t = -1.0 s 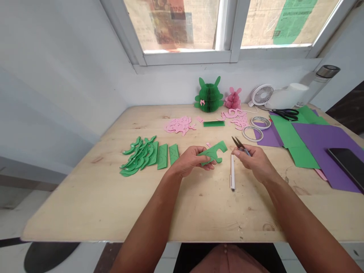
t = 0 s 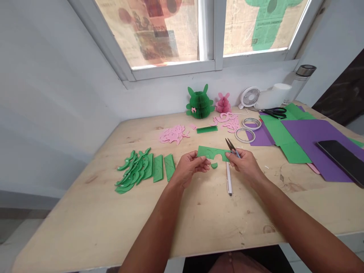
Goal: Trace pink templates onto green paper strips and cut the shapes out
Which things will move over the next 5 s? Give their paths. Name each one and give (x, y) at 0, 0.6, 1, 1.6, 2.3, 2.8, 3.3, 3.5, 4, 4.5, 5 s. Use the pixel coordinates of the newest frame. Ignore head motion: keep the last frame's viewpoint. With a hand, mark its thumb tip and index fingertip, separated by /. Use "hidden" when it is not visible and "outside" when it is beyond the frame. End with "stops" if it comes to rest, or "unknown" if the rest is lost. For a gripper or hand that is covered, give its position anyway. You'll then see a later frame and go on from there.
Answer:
small thread snips: (234, 149) (220, 162) stops
right hand: (224, 152)/(231, 160) (220, 156)/(216, 170) (217, 157)/(214, 172) (217, 157)/(214, 172) (217, 158)/(215, 172) (217, 158)/(215, 171) (217, 158)/(215, 172) (216, 158)/(215, 172) (217, 158)/(215, 172) (216, 158)/(215, 172) (215, 160)/(216, 174)

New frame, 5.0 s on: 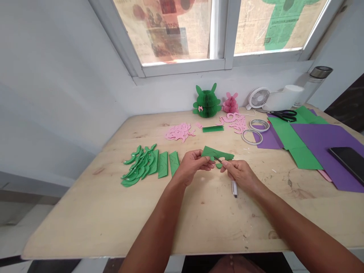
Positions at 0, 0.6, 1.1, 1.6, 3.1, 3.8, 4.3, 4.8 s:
green paper strip with curved cutouts: (217, 153) (213, 156) (212, 157) (212, 157) (215, 161) (215, 159) (223, 167) (224, 172)
small thread snips: (224, 165) (223, 165) (224, 166) (224, 166) (225, 164) (229, 157) stops
left hand: (213, 158)/(213, 160) (211, 162)/(212, 163) (211, 164)/(211, 164) (211, 164)/(210, 164) (217, 161)/(212, 163) (216, 161)/(212, 162) (220, 170)/(221, 169) (220, 170)/(218, 169)
right hand: (222, 161)/(222, 174) (220, 164)/(222, 176) (220, 165)/(222, 177) (220, 166)/(223, 178) (222, 161)/(223, 174) (229, 154)/(225, 168) (224, 162)/(223, 166) (225, 165)/(227, 167)

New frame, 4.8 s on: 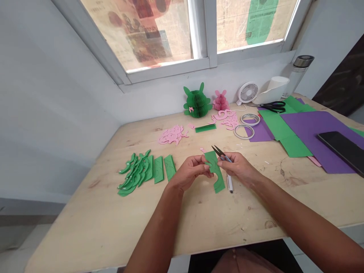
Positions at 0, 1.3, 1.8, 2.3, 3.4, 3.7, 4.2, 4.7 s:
green paper strip with curved cutouts: (216, 170) (216, 167) (213, 159) (213, 159) (210, 155) (209, 156) stops
left hand: (212, 169)/(210, 168) (215, 165)/(211, 168) (210, 157)/(206, 162) (204, 151)/(202, 158) (212, 158)/(207, 160) (212, 160)/(206, 160) (212, 159)/(210, 163) (209, 157)/(211, 162)

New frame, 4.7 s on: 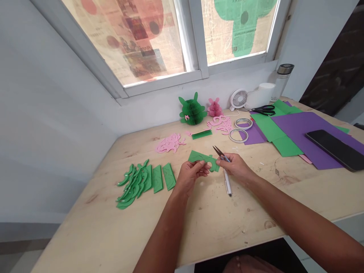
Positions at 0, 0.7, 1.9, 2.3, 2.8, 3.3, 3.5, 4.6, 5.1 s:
green paper strip with curved cutouts: (204, 159) (202, 161) (189, 154) (195, 151) (196, 154) stops
small thread snips: (222, 155) (221, 157) (217, 165) stops
left hand: (206, 162)/(209, 166) (212, 166)/(209, 169) (201, 154)/(192, 159) (208, 149)/(201, 157) (208, 151)/(203, 158) stops
right hand: (215, 161)/(219, 164) (214, 163)/(217, 166) (214, 158)/(211, 168) (215, 157)/(213, 169) (213, 157)/(212, 167) (214, 157)/(212, 166) (214, 157)/(211, 165) (214, 157)/(213, 167) (214, 156)/(215, 167)

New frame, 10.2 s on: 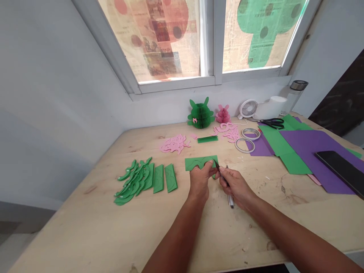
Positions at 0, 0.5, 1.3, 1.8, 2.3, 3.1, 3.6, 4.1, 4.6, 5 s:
green paper strip with curved cutouts: (201, 162) (201, 162) (201, 161) (202, 162) (203, 162) (198, 161) (208, 163) stops
small thread snips: (222, 174) (222, 175) (222, 174) (222, 174) (223, 175) (220, 172) (232, 163) (233, 163) (228, 166) (228, 167)
left hand: (214, 161)/(210, 162) (214, 161)/(210, 162) (214, 161)/(209, 164) (214, 162)/(209, 164) (216, 163)/(212, 165) (211, 161)/(206, 163) (221, 167)/(216, 166) (222, 168)/(216, 168) (218, 168)/(215, 169) (217, 169)/(214, 170)
right hand: (220, 166)/(217, 178) (219, 166)/(217, 178) (220, 166)/(217, 178) (220, 166)/(217, 178) (220, 165)/(218, 178) (219, 167)/(218, 180) (225, 163)/(223, 167) (225, 164)/(226, 169) (220, 170)/(222, 173) (220, 170)/(222, 174)

